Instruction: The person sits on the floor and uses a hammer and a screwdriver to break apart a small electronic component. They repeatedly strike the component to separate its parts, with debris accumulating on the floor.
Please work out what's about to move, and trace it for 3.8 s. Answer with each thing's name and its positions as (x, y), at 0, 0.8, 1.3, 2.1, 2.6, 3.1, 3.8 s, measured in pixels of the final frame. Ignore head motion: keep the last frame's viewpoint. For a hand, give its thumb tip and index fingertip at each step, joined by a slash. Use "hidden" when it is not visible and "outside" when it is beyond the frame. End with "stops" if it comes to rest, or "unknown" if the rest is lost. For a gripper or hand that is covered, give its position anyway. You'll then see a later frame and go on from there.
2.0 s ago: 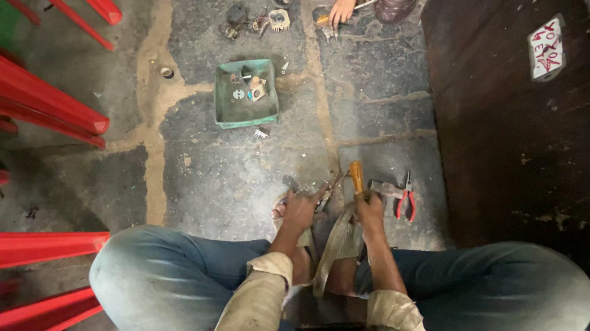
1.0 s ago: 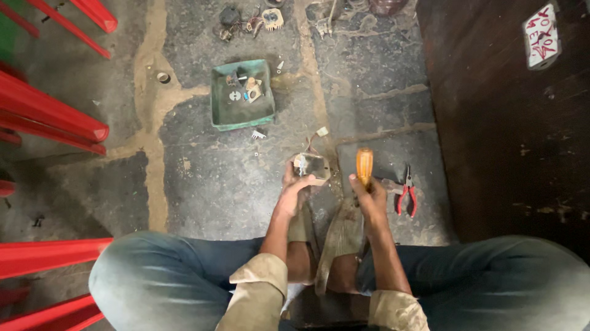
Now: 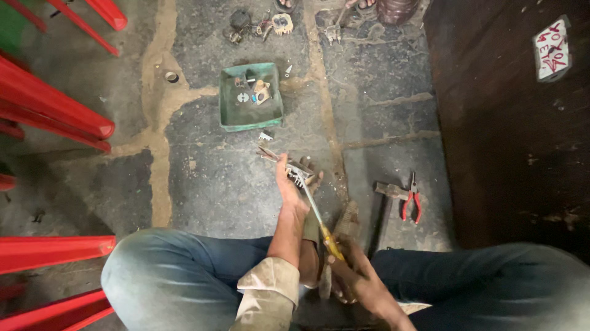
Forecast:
screwdriver with amber handle: (326, 235) (312, 245) (319, 242) (353, 237) (369, 198) (374, 203) (365, 187)
small metal motor component with wires: (299, 173) (293, 165) (298, 166) (307, 173) (301, 178) (323, 186) (326, 194)
left hand: (282, 157)/(293, 158) (298, 158)/(284, 142) (312, 165)/(303, 151) (327, 181)/(310, 161) (298, 157)/(304, 161) (326, 181)/(314, 156) (316, 203)/(332, 176)
right hand: (329, 258)/(330, 238) (321, 250)/(304, 250) (325, 251)/(312, 248) (357, 264)/(349, 246) (363, 208)/(358, 208) (367, 204)/(368, 202) (361, 188)/(372, 178)

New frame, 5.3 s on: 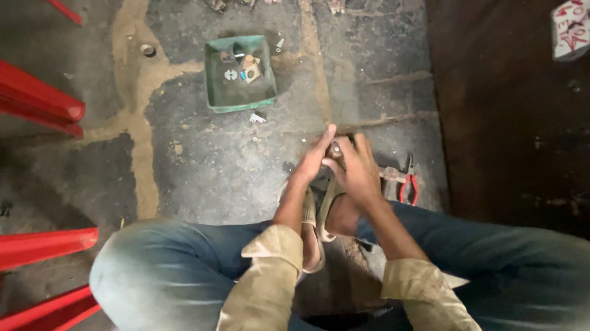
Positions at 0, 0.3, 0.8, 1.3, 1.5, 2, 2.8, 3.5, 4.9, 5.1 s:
screwdriver with amber handle: (335, 151) (320, 155) (294, 158) (312, 163) (323, 165) (337, 157) (313, 148) (326, 151) (272, 152) (269, 159)
steel hammer with dark handle: (390, 182) (390, 182) (388, 176) (389, 175) (386, 149) (367, 143) (352, 144) (390, 118) (312, 111) (305, 104)
left hand: (331, 128)/(344, 139) (308, 132)/(332, 153) (281, 145)/(302, 153) (304, 151)/(318, 158) (318, 149)/(332, 162) (330, 146)/(333, 134) (304, 127)/(319, 134) (313, 128)/(327, 131) (243, 136)/(263, 142) (230, 156)/(254, 151)
right hand: (324, 162)/(335, 144) (349, 165)/(360, 141) (371, 167)/(384, 168) (372, 171)/(388, 176) (381, 150)/(393, 146) (373, 158)/(382, 157) (356, 155)/(366, 161) (395, 146)/(385, 158) (329, 128)/(335, 153) (328, 121)/(333, 148)

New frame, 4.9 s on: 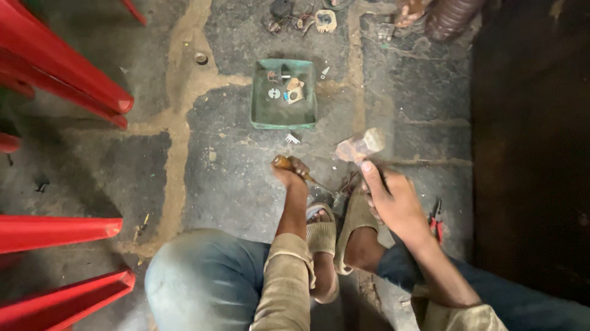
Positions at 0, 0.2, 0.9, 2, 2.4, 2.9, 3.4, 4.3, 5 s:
screwdriver with amber handle: (297, 172) (292, 178) (326, 165) (338, 168) (331, 170) (335, 171) (321, 164) (292, 175) (408, 170)
steel hammer with dark handle: (369, 160) (364, 155) (380, 157) (344, 141) (344, 162) (345, 156) (383, 181) (403, 179) (405, 196)
left hand: (271, 151)/(290, 161) (255, 168)/(279, 168) (313, 152)/(332, 154) (323, 157)/(341, 157) (318, 154)/(333, 152) (321, 153)/(337, 158) (304, 142)/(320, 150) (263, 153)/(281, 156) (351, 209)/(332, 184)
right hand: (367, 166)/(367, 189) (366, 159)/(365, 184) (379, 167)/(382, 176) (347, 153)/(370, 166) (338, 158)/(358, 166) (351, 157)/(367, 172) (379, 171)/(382, 197) (401, 176)/(416, 188) (413, 194)/(405, 201)

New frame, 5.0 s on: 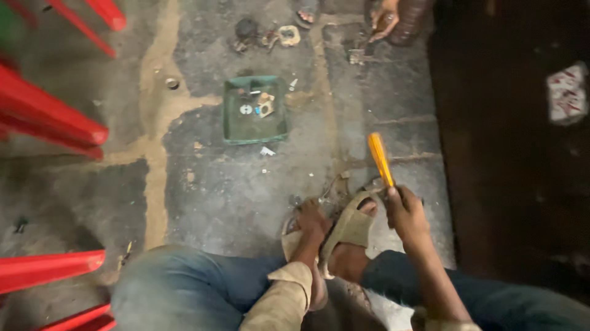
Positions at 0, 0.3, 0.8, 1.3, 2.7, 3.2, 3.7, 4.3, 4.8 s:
screwdriver with amber handle: (384, 169) (390, 195) (372, 190) (384, 200) (300, 205) (299, 203) (310, 206) hidden hidden
steel hammer with dark handle: (380, 188) (380, 188) (380, 188) (380, 188) (384, 194) (385, 194) (385, 188) (357, 202) (358, 203)
small metal motor component with wires: (325, 206) (328, 199) (319, 202) (319, 219) (323, 231) stops
left hand: (338, 214)/(317, 191) (325, 202)/(316, 182) (318, 212)/(315, 183) (329, 227)/(305, 195) (293, 187)/(307, 194) (288, 190)/(300, 187) (304, 188)/(318, 194) (324, 188)/(328, 181) (314, 181)/(323, 179)
right hand: (391, 191)/(385, 199) (395, 216)/(387, 222) (376, 208)/(369, 214) (362, 203)/(366, 194) (382, 206)/(399, 203) (386, 218)/(399, 201) (379, 198)/(389, 208) (367, 223)/(392, 218) (370, 231)/(387, 228)

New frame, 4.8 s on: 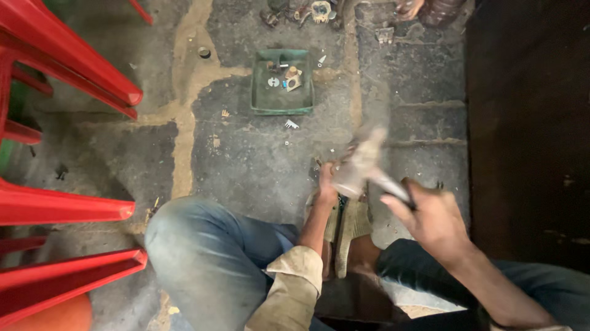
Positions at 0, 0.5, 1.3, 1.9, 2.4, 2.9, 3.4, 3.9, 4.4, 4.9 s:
screwdriver with amber handle: hidden (329, 167) hidden hidden (328, 161) (310, 185) (301, 189) (298, 192) (296, 194) (297, 198)
steel hammer with dark handle: (377, 177) (395, 163) (390, 170) (393, 182) (394, 179) (404, 173) (394, 179) (396, 179) (393, 180) (389, 187)
left hand: (332, 158)/(341, 157) (323, 151)/(334, 152) (339, 162)/(347, 161) (333, 165)/(339, 164) (316, 145)/(328, 144) (334, 180)/(321, 172) (336, 190)/(327, 182) (334, 187)/(320, 181) (333, 192)/(322, 182) (339, 188)/(323, 184)
right hand: (387, 202)/(404, 202) (405, 191)/(418, 204) (398, 196)/(411, 205) (398, 208)/(417, 212) (401, 204)/(413, 223) (402, 196)/(408, 222) (391, 203)/(397, 223) (390, 202)/(396, 223) (390, 202)/(391, 219) (387, 206)/(393, 224)

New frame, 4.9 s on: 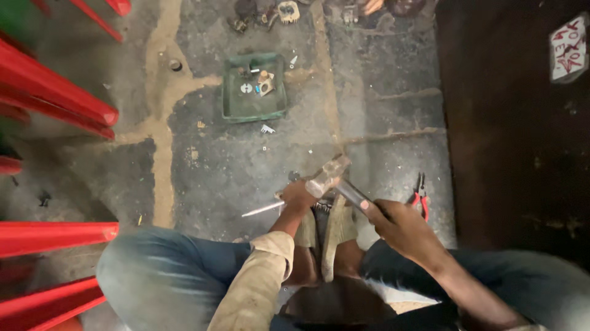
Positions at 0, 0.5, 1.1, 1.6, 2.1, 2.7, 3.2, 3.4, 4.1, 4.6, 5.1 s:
screwdriver with amber handle: (286, 201) (288, 204) (284, 206) (305, 175) (304, 187) (321, 193) (330, 189) (334, 187) (318, 181) (335, 184) (345, 194)
steel hammer with dark handle: (347, 189) (346, 192) (346, 192) (350, 189) (349, 189) (354, 182) (351, 195) (368, 172) (382, 168) (369, 176) (375, 189)
left hand: (327, 187)/(311, 184) (322, 203)/(314, 189) (317, 196)/(311, 187) (322, 173)/(315, 166) (317, 185)/(312, 176) (336, 194)/(333, 190) (346, 189)/(344, 179) (345, 192)/(341, 191) (335, 181)/(329, 172) (347, 187)/(342, 180) (352, 200)/(348, 185)
right hand: (364, 205)/(374, 222) (364, 205)/(375, 226) (365, 206)/(373, 227) (371, 202)/(380, 227) (371, 203)/(378, 231) (368, 202)/(381, 217) (362, 216)/(379, 213) (392, 217)/(398, 220) (389, 203)/(394, 201) (374, 193)/(382, 207) (378, 210)/(386, 211)

